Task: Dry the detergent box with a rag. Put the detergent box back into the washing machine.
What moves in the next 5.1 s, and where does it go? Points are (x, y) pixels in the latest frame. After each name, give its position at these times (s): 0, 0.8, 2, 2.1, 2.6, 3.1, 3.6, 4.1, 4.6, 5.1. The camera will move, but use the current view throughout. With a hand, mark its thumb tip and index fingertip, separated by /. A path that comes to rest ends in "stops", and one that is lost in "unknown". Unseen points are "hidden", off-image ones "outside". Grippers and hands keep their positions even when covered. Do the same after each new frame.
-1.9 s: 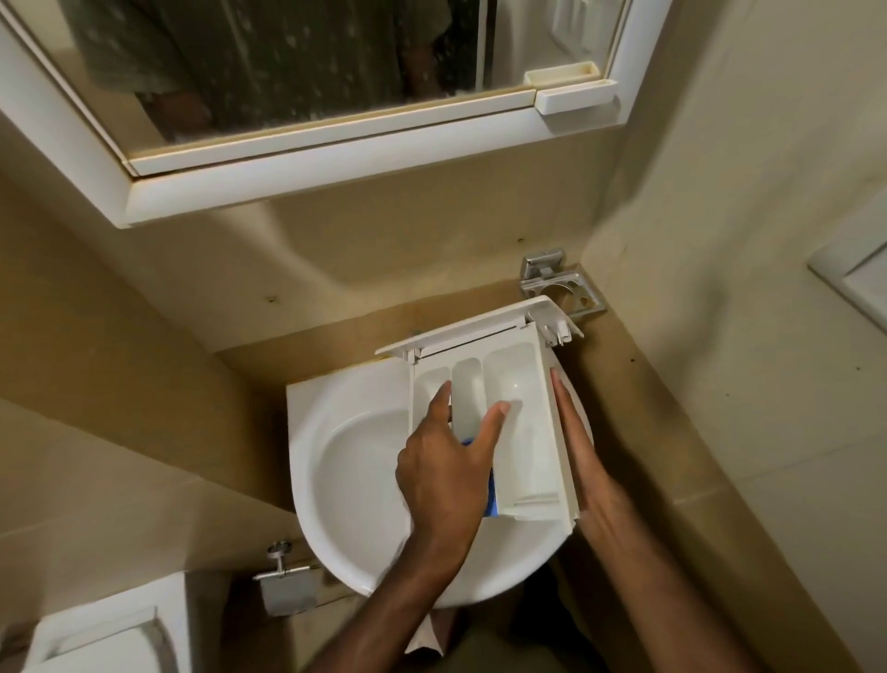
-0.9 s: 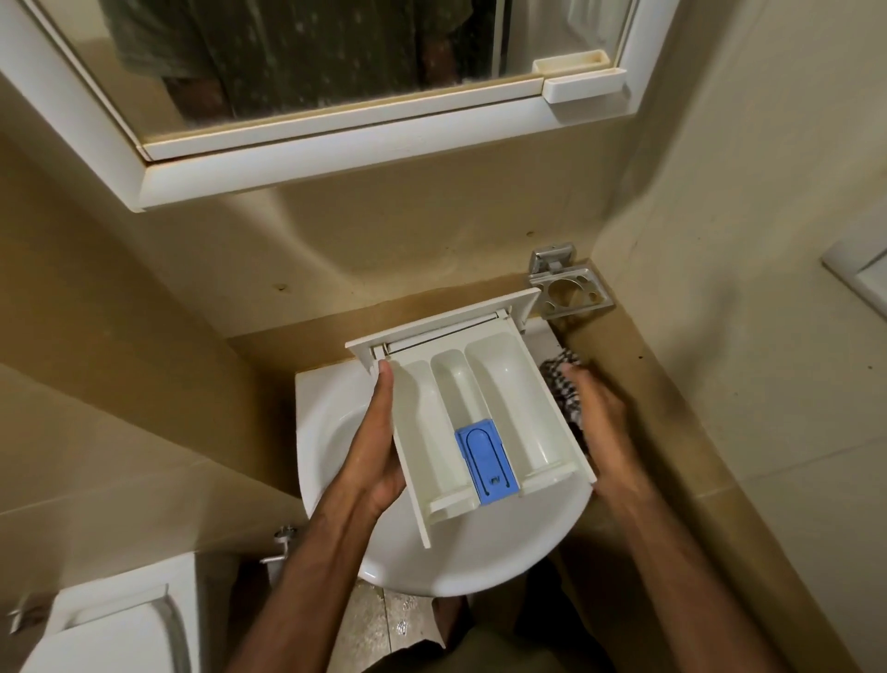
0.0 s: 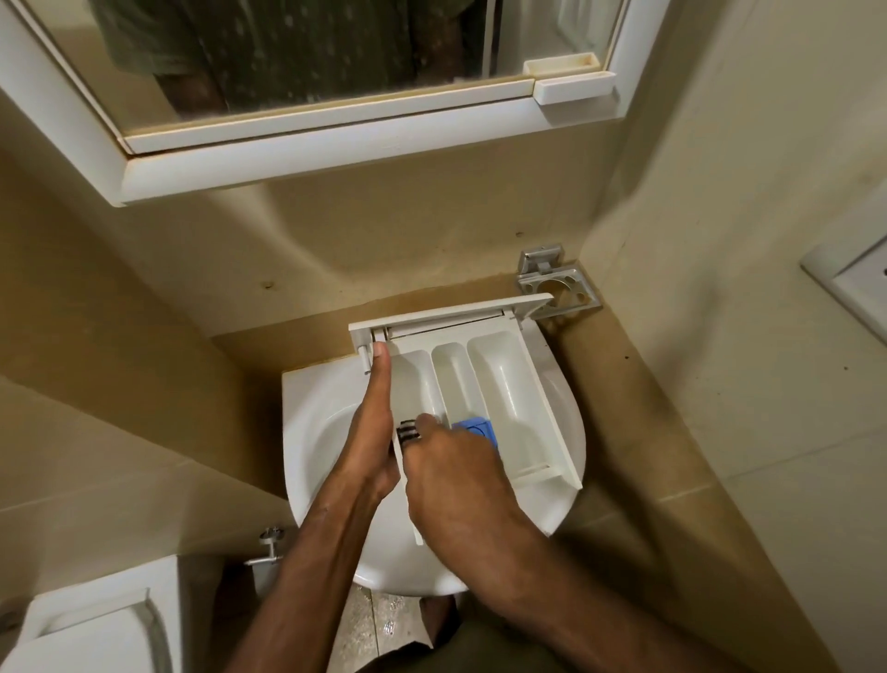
white detergent drawer with blue insert: (464, 405) (420, 408) (379, 472) (352, 518) outside outside hidden hidden hidden hidden
black and white checkered rag: (410, 433) (478, 459) (540, 291) (540, 291) (540, 291) hidden hidden hidden hidden hidden
left hand: (386, 343)/(431, 366) (335, 352)/(377, 363) (286, 408)/(315, 397) (275, 434)/(308, 416) outside unknown
right hand: (415, 462)/(416, 433) (478, 418)/(466, 428) (385, 350)/(390, 335) (357, 432)/(356, 387) outside outside unknown

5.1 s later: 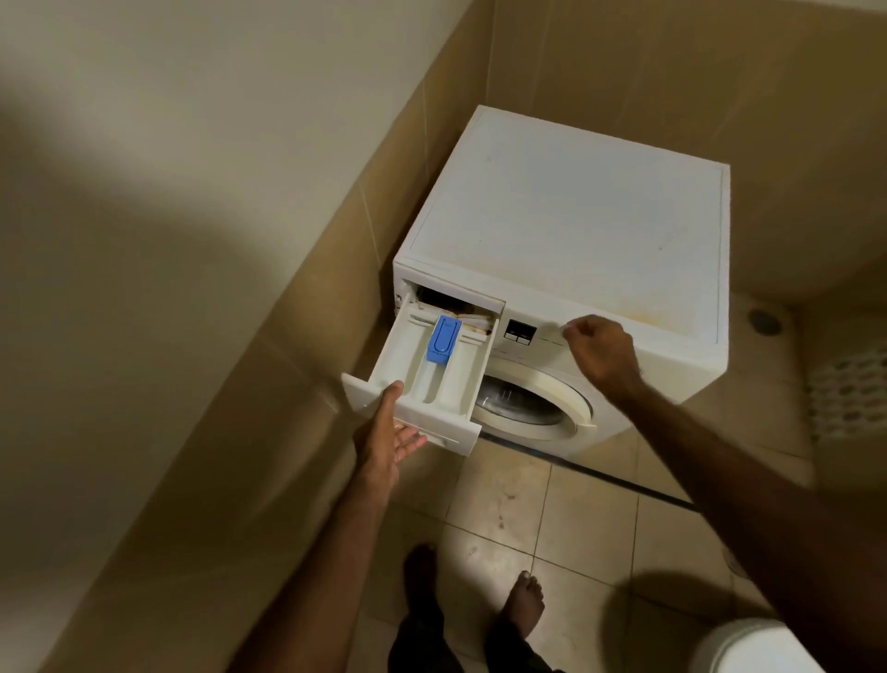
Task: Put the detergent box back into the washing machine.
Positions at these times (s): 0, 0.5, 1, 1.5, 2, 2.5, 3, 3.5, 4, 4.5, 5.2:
white detergent drawer with blue insert: (432, 372) (417, 351) (424, 347) (427, 348) (427, 344) (427, 339) (438, 312) (455, 303) (454, 305) (454, 303) (433, 330)
left hand: (406, 390)/(393, 407) (391, 366)/(385, 385) (403, 370)/(398, 388) (405, 366)/(399, 385) (404, 367)/(402, 384) (409, 349)/(404, 368) (430, 297)/(425, 317) (438, 263)/(437, 292) (409, 293)/(438, 309) (443, 286)/(441, 299) (415, 350)/(417, 352)
right hand: (566, 326)/(564, 329) (553, 329)/(573, 284) (550, 352)/(566, 293) (549, 352)/(565, 291) (549, 351)/(565, 290) stops

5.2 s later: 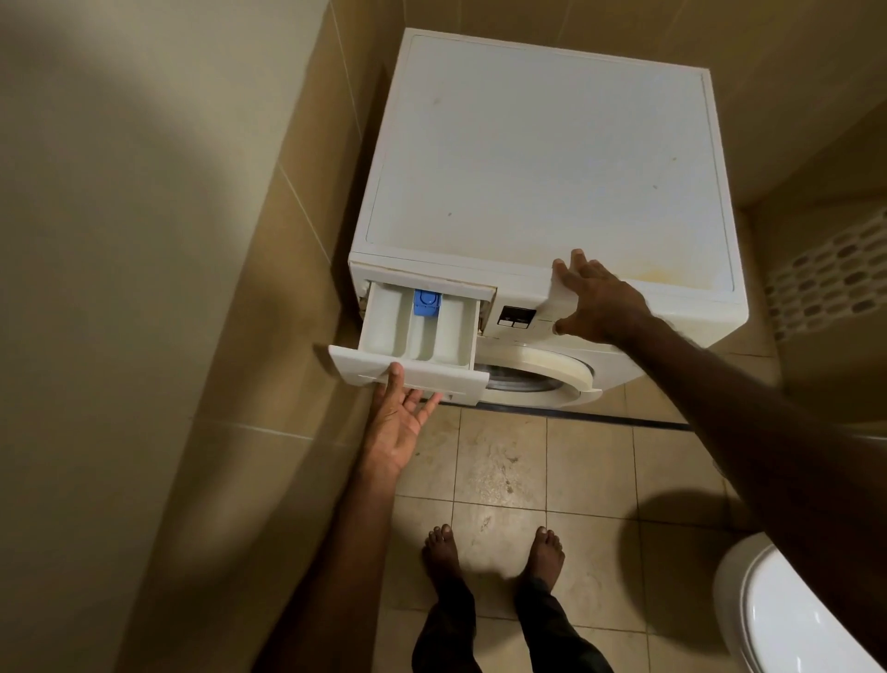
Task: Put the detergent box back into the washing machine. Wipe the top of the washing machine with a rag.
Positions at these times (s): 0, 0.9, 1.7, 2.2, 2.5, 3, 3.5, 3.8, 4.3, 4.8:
white detergent drawer with blue insert: (416, 340) (433, 301) (411, 341) (420, 316) (436, 303) (413, 307) stops
left hand: (401, 370)/(400, 364) (419, 280)/(415, 287) (398, 371)/(394, 369) (410, 322)/(409, 323) (417, 278)/(412, 290) (465, 276)/(451, 310) outside outside unknown
right hand: (553, 330)/(558, 256) (555, 326)/(559, 255) (556, 326)/(560, 256) (556, 328)/(562, 256) (555, 327)/(564, 257) (628, 324)/(653, 265) outside outside unknown

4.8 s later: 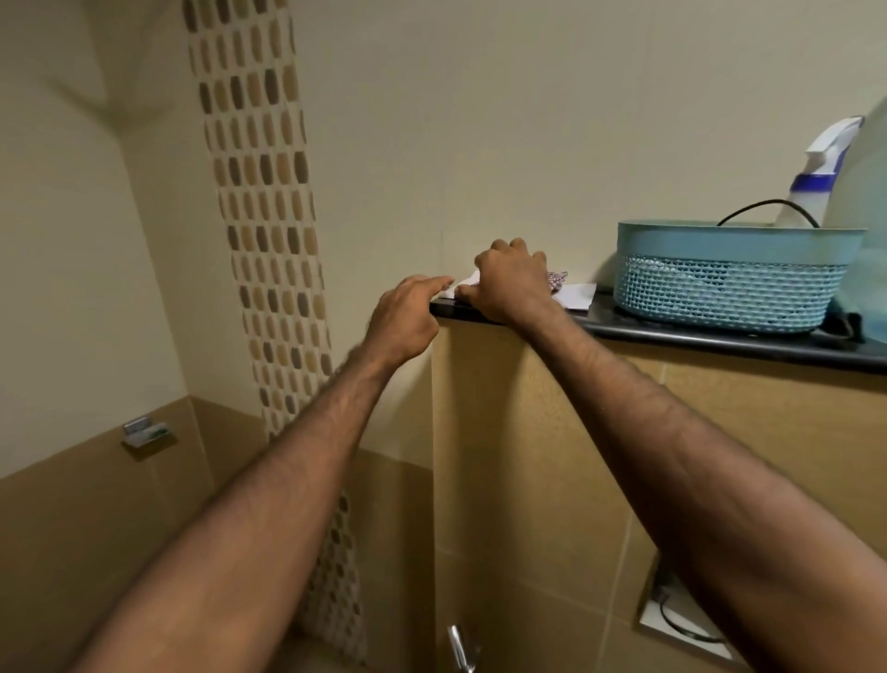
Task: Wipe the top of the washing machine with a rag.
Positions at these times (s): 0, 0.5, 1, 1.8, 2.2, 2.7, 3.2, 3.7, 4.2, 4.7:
maroon and white checkered rag: (534, 282) (521, 281) (487, 242) outside outside outside hidden hidden outside outside
left hand: (408, 317)/(443, 277) (419, 305)/(449, 278) (417, 279)/(419, 268) outside unknown
right hand: (457, 286)/(486, 274) (481, 264)/(494, 272) (540, 187)/(522, 215) outside outside outside unknown

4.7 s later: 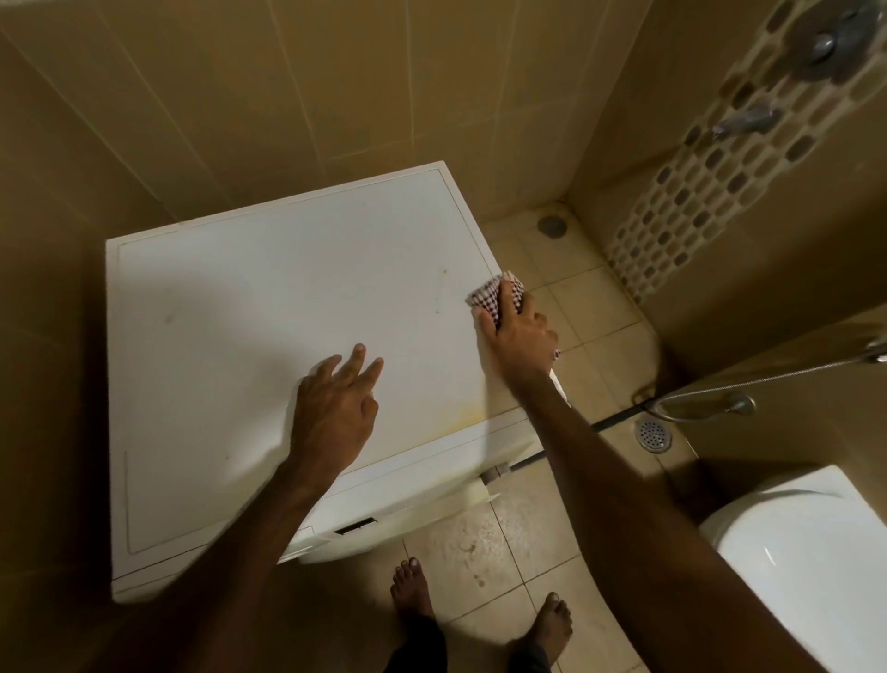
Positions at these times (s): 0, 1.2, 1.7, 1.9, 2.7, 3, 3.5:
maroon and white checkered rag: (504, 305) (537, 410) (381, 475) (331, 493) (231, 519) (239, 540) (145, 519)
left hand: (360, 397)/(372, 365) (284, 425)/(301, 402) (248, 445)/(268, 419) (236, 451)/(253, 425) (136, 539)/(150, 506) (84, 581)/(84, 536) (70, 591)/(52, 565)
right hand: (483, 308)/(511, 281) (508, 434)/(532, 396) (341, 508)/(365, 451) (310, 544)/(312, 476) (208, 583)/(201, 514) (249, 584)/(204, 558) (127, 624)/(110, 581)

